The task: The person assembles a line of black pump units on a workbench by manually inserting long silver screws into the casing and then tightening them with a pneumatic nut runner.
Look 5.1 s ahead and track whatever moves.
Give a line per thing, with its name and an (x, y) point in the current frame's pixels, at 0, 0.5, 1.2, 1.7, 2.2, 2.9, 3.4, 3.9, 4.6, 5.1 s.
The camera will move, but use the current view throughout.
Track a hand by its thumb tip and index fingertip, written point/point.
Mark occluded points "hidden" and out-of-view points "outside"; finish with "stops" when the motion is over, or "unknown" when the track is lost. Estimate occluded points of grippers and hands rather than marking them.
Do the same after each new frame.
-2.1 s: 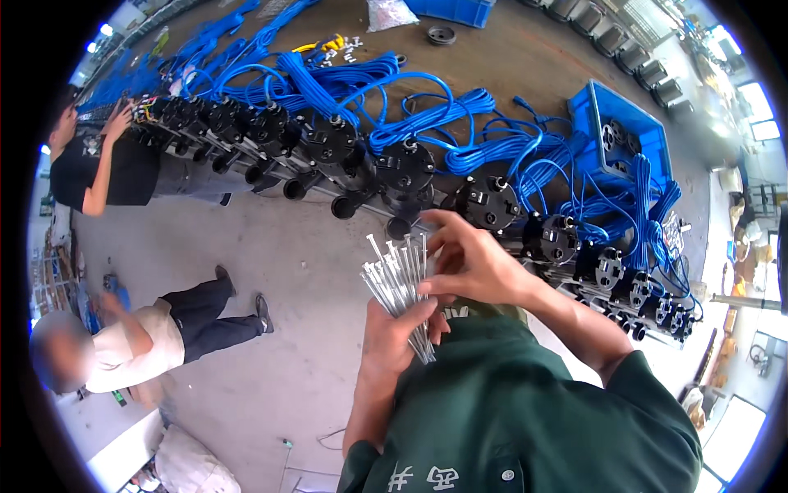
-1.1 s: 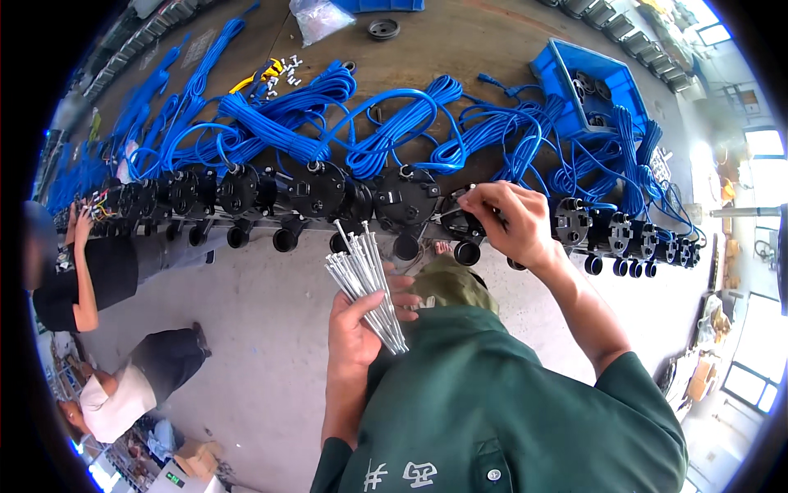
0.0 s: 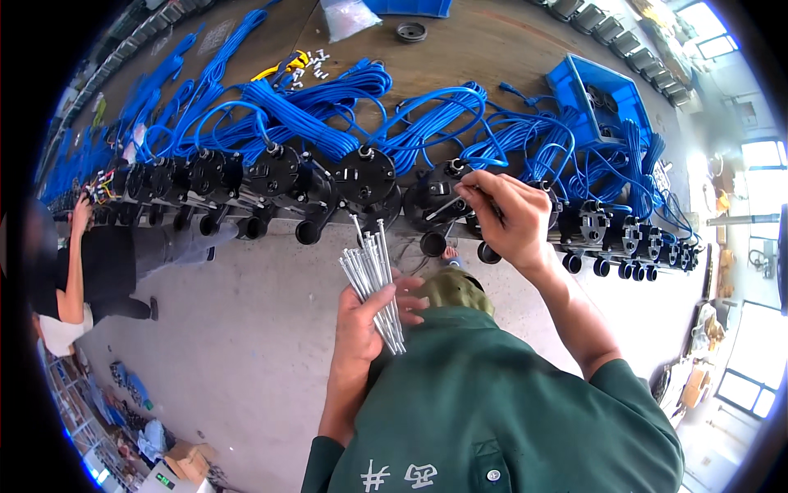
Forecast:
bundle of long silver screws: (374, 286) (398, 295) (359, 274) (370, 266) (387, 262) (326, 288) (332, 285) (334, 310) (375, 315) (379, 331)
long silver screw: hidden (424, 264) (440, 139) (439, 134) (430, 193) (439, 150) hidden hidden hidden hidden
long silver screw: hidden hidden (439, 133) (439, 125) (438, 209) (334, 235) (333, 237) (315, 270) hidden hidden
left hand: (391, 289)/(397, 272) (414, 299)/(424, 282) (378, 270)/(386, 261) (383, 259)/(390, 252) (411, 266)/(405, 260) (355, 277)/(339, 272) (360, 280)/(342, 272) (356, 295)/(331, 273) (392, 305)/(368, 289) (393, 316)/(374, 303)
right hand: (468, 186)/(472, 177) (429, 246)/(427, 209) (460, 106)/(463, 97) (479, 101)/(481, 92) (461, 153)/(461, 145) (457, 125)/(456, 116) (437, 163)/(428, 146) (459, 135)/(459, 134) (446, 149)/(444, 146) (449, 143)/(448, 139)

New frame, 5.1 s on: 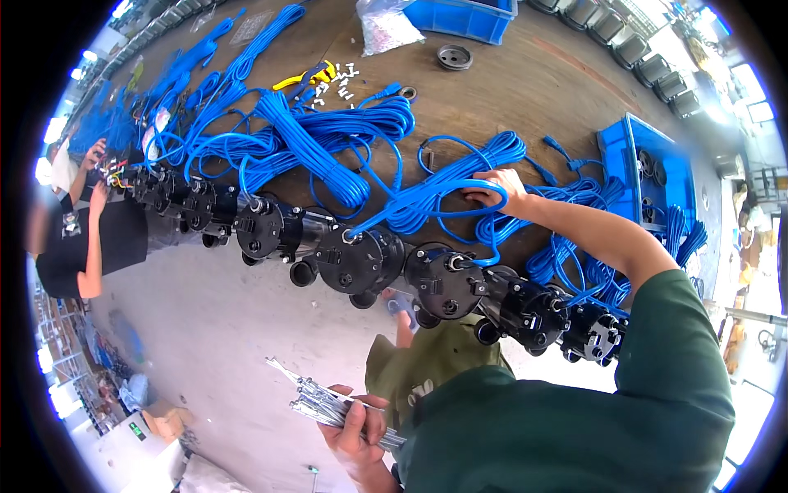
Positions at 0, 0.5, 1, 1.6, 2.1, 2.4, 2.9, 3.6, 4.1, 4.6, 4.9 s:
bundle of long silver screws: (340, 413) (336, 396) (382, 369) (413, 391) (355, 399) (347, 404) (372, 420) (418, 432) (379, 393) (288, 359) (288, 352)
long silver screw: hidden hidden (411, 392) (459, 437) (493, 465) (491, 359) hidden hidden hidden hidden hidden
long silver screw: hidden hidden hidden hidden hidden hidden hidden hidden (394, 367) (403, 319) (384, 301)
left hand: (356, 403)/(342, 383) (356, 390)/(356, 375) (395, 360)/(408, 352) (433, 378)/(435, 393) (365, 385)/(376, 395) (349, 385)/(365, 392) (365, 405)/(384, 380) (423, 425)/(431, 398) (395, 392)/(405, 366) (300, 349)/(316, 347) (301, 346)/(323, 328)
right hand: (472, 197)/(472, 192) (479, 193)/(476, 188) (458, 400)/(450, 399) (469, 414)/(466, 420) (510, 443)/(500, 441) (539, 392)/(531, 385) (506, 246)/(508, 236) (473, 273)/(482, 228) (396, 380)/(382, 332) (451, 310)/(454, 299) (417, 299)/(417, 293)

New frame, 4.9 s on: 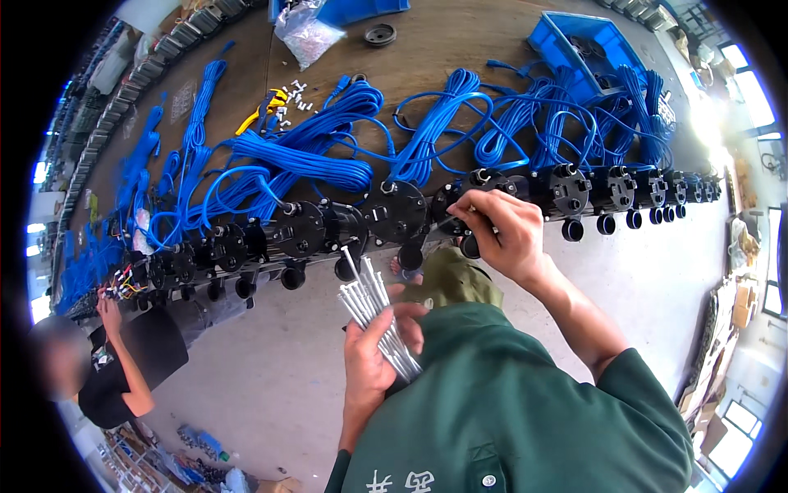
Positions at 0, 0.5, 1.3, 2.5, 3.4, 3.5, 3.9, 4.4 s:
bundle of long silver screws: (378, 323) (383, 325) (385, 326) (368, 325) (368, 321) (369, 316) (378, 321) (355, 321)
long silver screw: (443, 223) (440, 225) (425, 234) (437, 153) (395, 163) hidden hidden hidden
left hand: (388, 307)/(398, 286) (399, 315)/(399, 292) (398, 321)/(399, 295) (376, 315)/(381, 298) (380, 309)/(379, 291) (379, 308)/(381, 290) (389, 311)/(395, 289) (363, 312)/(367, 298)
right hand: (468, 209)/(467, 201) (460, 212)/(461, 203) (449, 235)/(440, 224) (436, 149)/(442, 140) (412, 167)/(414, 151) (425, 179)/(423, 160) (392, 288)/(376, 242) (377, 144)/(378, 126)

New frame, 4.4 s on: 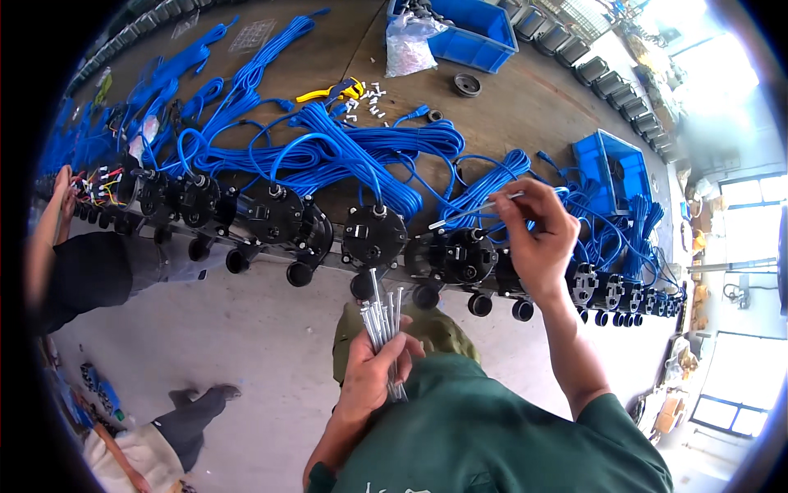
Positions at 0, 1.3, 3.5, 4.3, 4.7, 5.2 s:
bundle of long silver screws: (385, 343) (296, 436) hidden hidden hidden hidden
left hand: (399, 336)/(404, 324) (275, 429)/(271, 419) (169, 447)/(169, 440) (195, 362)/(202, 360) (219, 461)/(225, 464) (150, 369)/(155, 367)
right hand: (504, 199)/(512, 185) (337, 452)/(350, 442) (257, 380)/(256, 361) (163, 157)/(173, 145) (179, 173)/(186, 136) (109, 295)/(114, 274)

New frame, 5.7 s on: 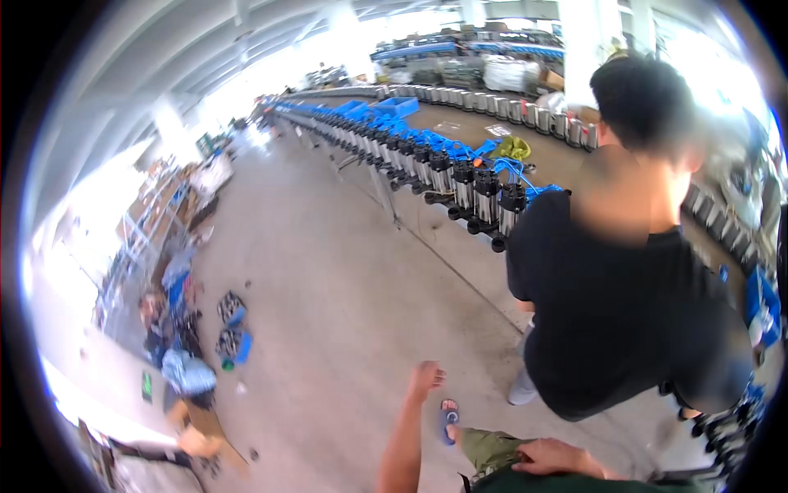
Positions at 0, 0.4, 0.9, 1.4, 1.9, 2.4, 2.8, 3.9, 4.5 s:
orange pneumatic nut runner: hidden (471, 160) (471, 160) (468, 157) (444, 108) (428, 104) (411, 99) (446, 102) (455, 93)
left hand: (433, 366)/(433, 367) (343, 341)/(347, 344) (356, 277)/(356, 280) (425, 209)/(423, 206) (434, 112)/(425, 120) (431, 57)/(438, 66) (408, 37)/(424, 51) (471, 76)/(476, 82) (447, 226)/(441, 232)
right hand: (513, 468)/(522, 459) (402, 304)/(411, 299) (426, 145)/(431, 147) (471, 165)/(473, 164) (467, 110)/(472, 110) (438, 115)/(457, 105) (443, 126)/(449, 128) (444, 124)/(455, 113) (461, 92)/(473, 86)

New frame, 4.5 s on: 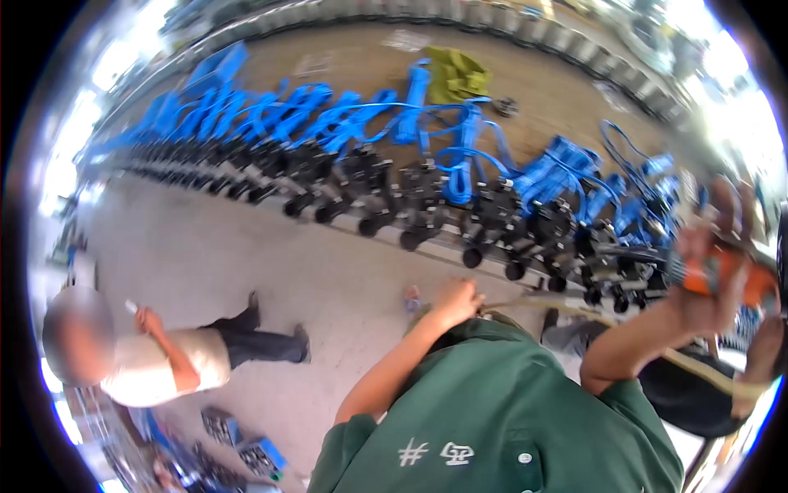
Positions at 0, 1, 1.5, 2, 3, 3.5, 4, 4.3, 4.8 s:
orange pneumatic nut runner: (724, 274) (546, 204) (506, 193) (503, 183) (573, 203) (591, 163) (569, 170) (566, 173) (563, 164)
left hand: (483, 291)/(471, 297) (463, 241)/(462, 236) (462, 243)/(463, 235) (462, 245)/(462, 237) (490, 213)/(494, 214) (492, 221)/(493, 223) (493, 224)/(494, 226) (489, 229)/(491, 229) (468, 220)/(466, 218)
right hand: (733, 276)/(733, 219) (511, 196)/(515, 188) (475, 198)/(475, 187) (472, 193)/(471, 188) (535, 195)/(543, 186) (560, 166)/(572, 160) (537, 170)/(549, 167) (535, 174)/(544, 168) (534, 168)/(544, 158)

